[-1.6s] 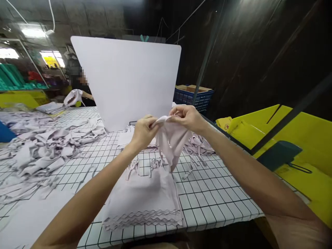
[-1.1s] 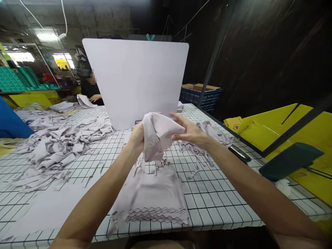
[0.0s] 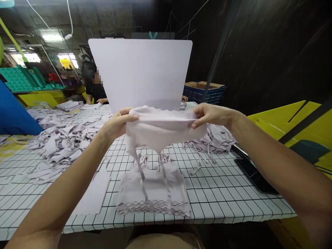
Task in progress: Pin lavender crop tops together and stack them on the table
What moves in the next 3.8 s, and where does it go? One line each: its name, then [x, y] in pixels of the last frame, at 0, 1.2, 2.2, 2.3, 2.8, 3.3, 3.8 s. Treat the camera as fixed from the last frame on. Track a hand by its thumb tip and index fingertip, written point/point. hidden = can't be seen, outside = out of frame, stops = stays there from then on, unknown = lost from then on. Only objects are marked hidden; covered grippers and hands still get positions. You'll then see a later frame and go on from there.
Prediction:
lavender crop top: [162, 129] [195, 138] [184, 140] [180, 138] [167, 135] [154, 103] [152, 144]
left hand: [140, 117]/[137, 119] [106, 158]/[99, 158] [166, 132]/[169, 122] [171, 130]/[174, 123] [139, 144]/[137, 148] [126, 101]/[121, 99] [127, 142]/[128, 142]
right hand: [190, 128]/[190, 125] [234, 92]/[227, 95] [163, 115]/[166, 118] [159, 118]/[162, 122] [192, 96]/[190, 98] [180, 94]/[182, 92] [176, 142]/[177, 144]

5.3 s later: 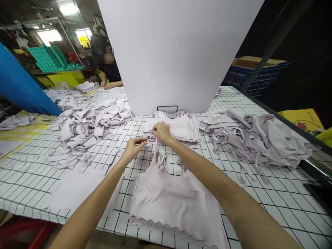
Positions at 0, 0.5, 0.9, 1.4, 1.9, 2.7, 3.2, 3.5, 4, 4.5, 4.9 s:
lavender crop top: [174, 201] [174, 201] [174, 208] [173, 202] [175, 204] [176, 201] [175, 201] [175, 201] [174, 201] [174, 201] [175, 199]
left hand: [148, 142]/[148, 140] [153, 154]/[155, 157] [157, 164]/[156, 166] [160, 176]/[159, 174] [164, 185]/[161, 184] [163, 185]/[162, 188] [163, 185]/[163, 187] [163, 186]/[163, 188] [163, 186]/[163, 189] [162, 184]/[162, 188] [163, 187]/[159, 191]
right hand: [151, 130]/[152, 132] [156, 156]/[153, 158] [163, 163]/[160, 167] [160, 170]/[160, 173] [163, 177]/[164, 181] [163, 180]/[168, 187] [163, 183]/[170, 189] [164, 181]/[172, 187] [164, 181]/[172, 188] [159, 181]/[166, 187] [156, 174]/[161, 174]

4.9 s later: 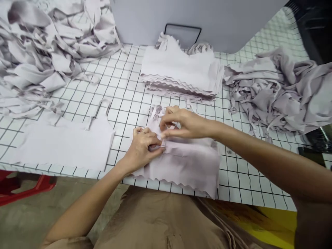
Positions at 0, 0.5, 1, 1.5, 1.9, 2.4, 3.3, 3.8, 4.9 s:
lavender crop top: [179, 160] [178, 161] [172, 156] [171, 156] [181, 162] [205, 182] [204, 179] [194, 171] [179, 162]
left hand: [164, 147]/[159, 150] [163, 147]/[157, 148] [176, 127]/[175, 123] [193, 101]/[188, 104] [224, 99]/[211, 102] [253, 125]/[234, 115] [235, 133]/[224, 132] [213, 130]/[202, 132] [192, 152]/[190, 151]
right hand: [159, 135]/[163, 134] [155, 101]/[157, 110] [188, 110]/[197, 111] [194, 103]/[196, 106] [231, 86]/[209, 91] [252, 123]/[229, 112] [234, 130]/[225, 130] [244, 106]/[229, 107] [204, 144]/[202, 148]

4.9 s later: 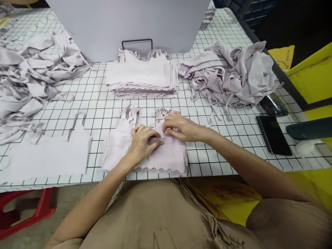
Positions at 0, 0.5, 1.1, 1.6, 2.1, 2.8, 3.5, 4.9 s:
lavender crop top: [149, 151] [149, 150] [148, 150] [148, 151] [148, 149] [147, 149] [144, 148] [137, 64]
stack of lavender crop tops: [146, 157] [146, 157] [146, 157] [146, 157] [146, 157] [146, 157] [143, 157] [137, 78]
left hand: [162, 141]/[159, 139] [164, 141]/[161, 143] [164, 141]/[159, 144] [164, 141]/[157, 144] [163, 142]/[157, 143] [152, 159]/[152, 139] [121, 154]/[109, 149] [90, 71]/[89, 70]
right hand: [167, 131]/[166, 134] [164, 135]/[165, 139] [163, 135]/[165, 140] [159, 129]/[162, 130] [160, 97]/[163, 106] [149, 164]/[148, 138] [173, 151]/[183, 151] [184, 67]/[181, 68]

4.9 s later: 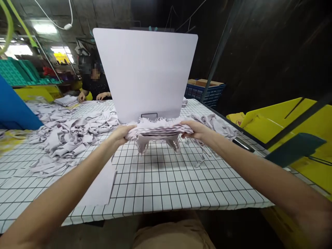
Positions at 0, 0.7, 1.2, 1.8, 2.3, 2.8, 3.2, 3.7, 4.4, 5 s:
lavender crop top: hidden hidden hidden [218, 125] [224, 106] [173, 152] [156, 175] [156, 169] [162, 144] [160, 133]
left hand: [138, 127]/[137, 127] [142, 123]/[139, 122] [148, 128]/[145, 122] [139, 142]/[137, 140] [162, 145]/[160, 142] [173, 146]/[170, 151] [144, 164]/[142, 161] [144, 166]/[149, 161] [153, 135]/[151, 141] [158, 124]/[156, 128]
right hand: [178, 126]/[177, 126] [168, 126]/[168, 125] [158, 130]/[160, 122] [214, 123]/[213, 123] [233, 88]/[231, 93] [189, 121]/[187, 125] [171, 155]/[171, 158] [168, 178]/[168, 173] [172, 144]/[178, 143] [165, 120]/[166, 121]

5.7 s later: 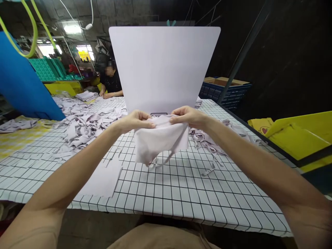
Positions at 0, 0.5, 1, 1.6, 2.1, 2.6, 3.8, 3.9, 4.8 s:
lavender crop top: [161, 138] [170, 131] [169, 139] [165, 178] [167, 183] [165, 177] [166, 181] [165, 180] [168, 178]
left hand: [159, 127]/[157, 127] [142, 128]/[137, 130] [139, 137]/[137, 139] [143, 171]/[146, 166] [153, 154]/[152, 154] [157, 144]/[157, 140] [153, 149]/[152, 150] [154, 148]/[152, 149] [158, 156]/[159, 156]
right hand: [165, 123]/[171, 123] [194, 112]/[198, 115] [196, 143]/[195, 143] [179, 164]/[176, 163] [157, 137]/[154, 137] [156, 131]/[153, 131] [162, 143]/[164, 147] [162, 142]/[164, 146] [154, 149]/[161, 153]

